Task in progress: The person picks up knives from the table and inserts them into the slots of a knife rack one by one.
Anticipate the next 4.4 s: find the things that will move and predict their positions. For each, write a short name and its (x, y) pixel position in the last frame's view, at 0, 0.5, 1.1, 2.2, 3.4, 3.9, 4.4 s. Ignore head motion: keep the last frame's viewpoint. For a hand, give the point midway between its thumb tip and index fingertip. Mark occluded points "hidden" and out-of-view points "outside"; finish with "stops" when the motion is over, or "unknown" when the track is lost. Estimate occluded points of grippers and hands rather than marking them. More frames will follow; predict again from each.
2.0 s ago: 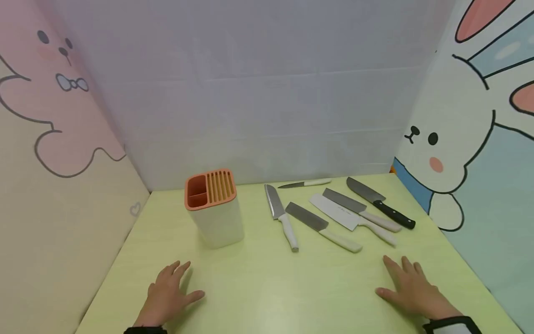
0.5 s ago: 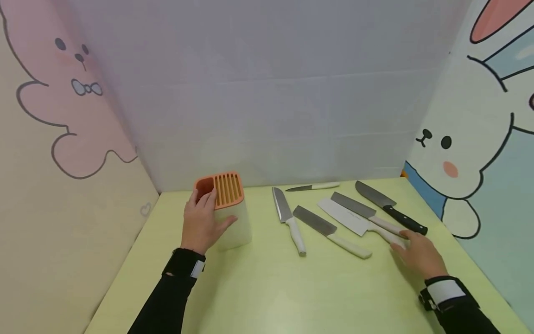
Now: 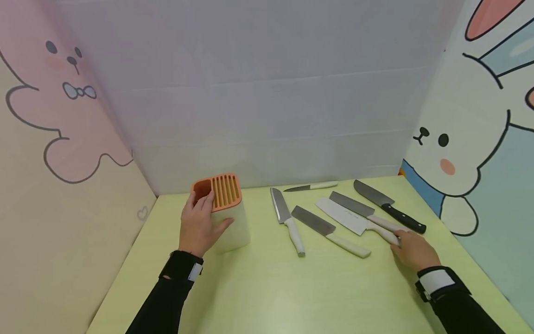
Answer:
white cleaver with white handle: (360, 224) (360, 221) (359, 218) (362, 215) (348, 183) (313, 172) (282, 167)
right hand: (393, 241) (392, 238) (389, 229) (388, 218) (383, 177) (349, 160) (311, 154)

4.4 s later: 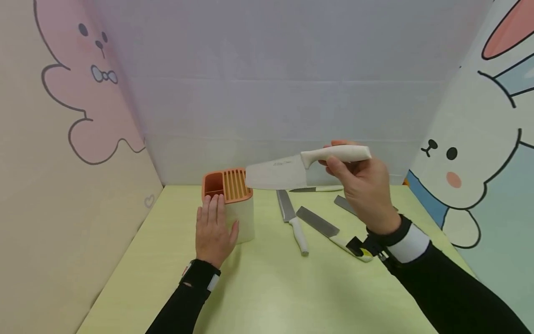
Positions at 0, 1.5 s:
white cleaver with white handle: (300, 165) (254, 155)
right hand: (330, 155) (263, 135)

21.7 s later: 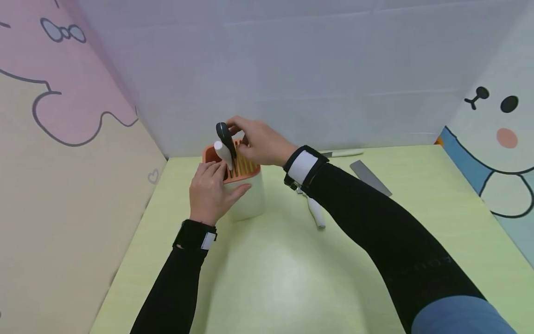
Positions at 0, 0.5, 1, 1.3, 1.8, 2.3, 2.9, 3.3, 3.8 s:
santoku knife with white handle: (315, 210) (315, 210) (315, 210) (315, 210) (315, 210) (322, 199) (322, 214) (335, 234) (343, 229)
right hand: (232, 136) (295, 137) (361, 163) (363, 197) (319, 219) (312, 222) (320, 236) (338, 252) (349, 238)

